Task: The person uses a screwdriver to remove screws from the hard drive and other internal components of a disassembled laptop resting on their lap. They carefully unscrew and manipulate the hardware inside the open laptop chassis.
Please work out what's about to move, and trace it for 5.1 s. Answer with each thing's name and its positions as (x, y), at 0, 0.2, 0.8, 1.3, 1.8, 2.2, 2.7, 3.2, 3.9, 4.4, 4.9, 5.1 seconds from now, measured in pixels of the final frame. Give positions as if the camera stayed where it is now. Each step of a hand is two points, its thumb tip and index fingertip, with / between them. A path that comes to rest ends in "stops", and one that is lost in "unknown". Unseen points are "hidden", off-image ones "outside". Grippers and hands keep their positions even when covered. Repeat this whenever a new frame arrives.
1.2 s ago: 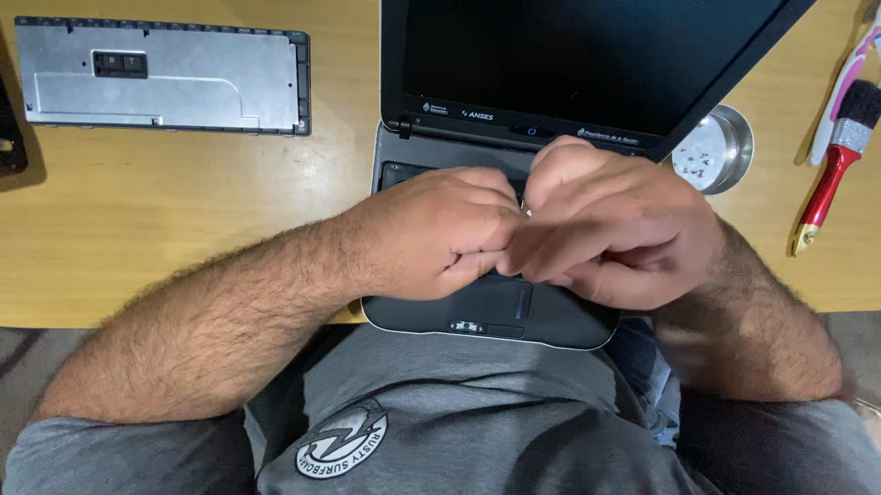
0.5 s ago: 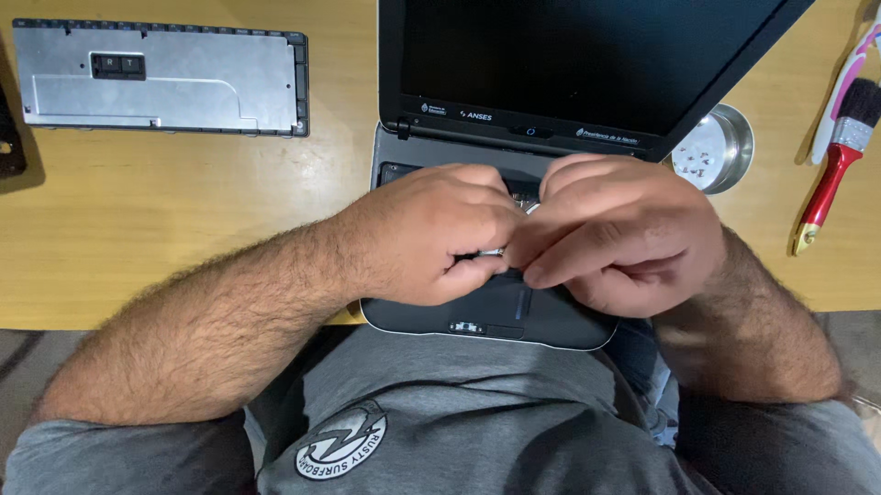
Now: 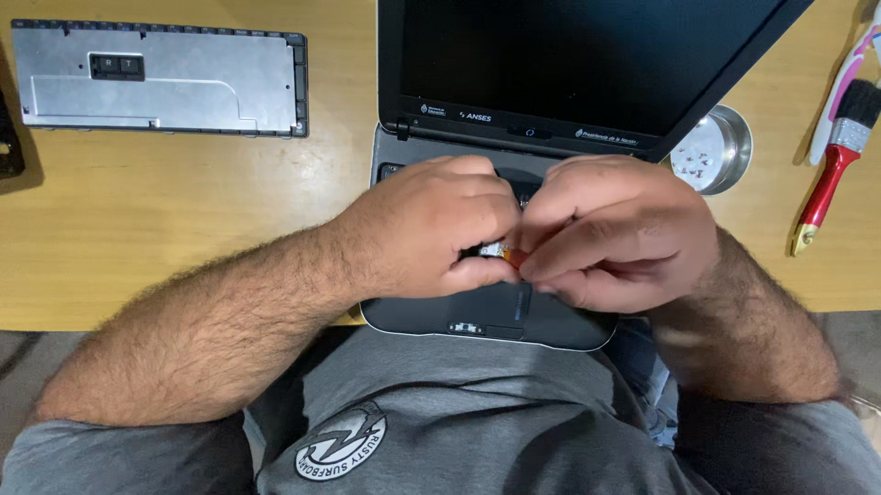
orange-handled screwdriver: (518, 257) (520, 258) (526, 261) (531, 264) (541, 260) (543, 256) (647, 227) hidden hidden hidden hidden hidden
left hand: (516, 278)/(501, 241) (508, 253)/(523, 252) (513, 265)/(524, 253) (506, 286)/(514, 241) (482, 266)/(494, 232) (490, 267)/(500, 226) (486, 256)/(480, 229) (491, 259)/(469, 235) (490, 265)/(473, 232) (490, 257)/(472, 234) (491, 267)/(469, 232) (487, 263)/(465, 231)
right hand: (535, 281)/(525, 278) (555, 261)/(532, 278) (547, 259)/(528, 272) (525, 291)/(514, 262) (542, 285)/(534, 249) (546, 282)/(540, 238) (634, 250)/(631, 243) (516, 245)/(550, 251) (522, 248)/(544, 256) (530, 245)/(559, 249) (499, 263)/(543, 246) (505, 269)/(548, 250)

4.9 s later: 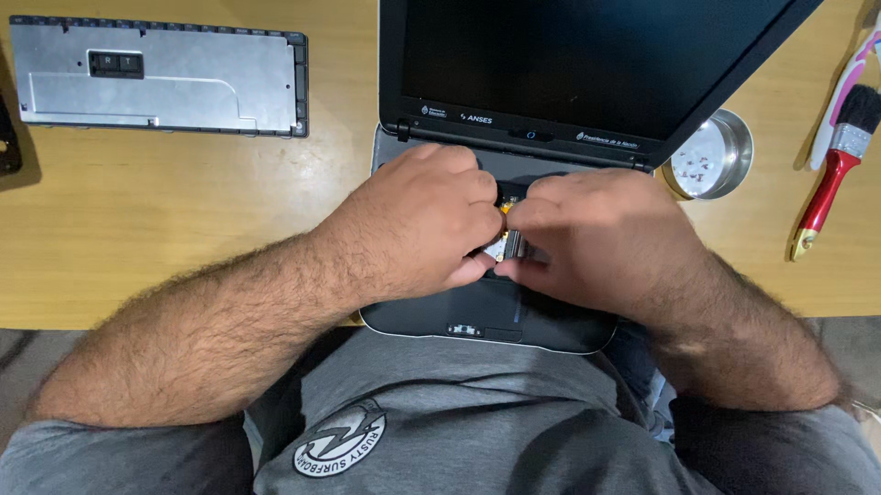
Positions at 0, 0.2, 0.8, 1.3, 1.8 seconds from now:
small circuit card with white label: (497, 247) (495, 247) (497, 246) (499, 239) (494, 228)
left hand: (492, 267)/(470, 233) (488, 264)/(466, 231) (479, 266)/(469, 228) (488, 252)/(466, 224) (485, 244)/(478, 213)
right hand: (500, 264)/(545, 247) (505, 269)/(549, 251) (521, 262)/(544, 253) (515, 247)/(531, 240) (507, 249)/(528, 225)

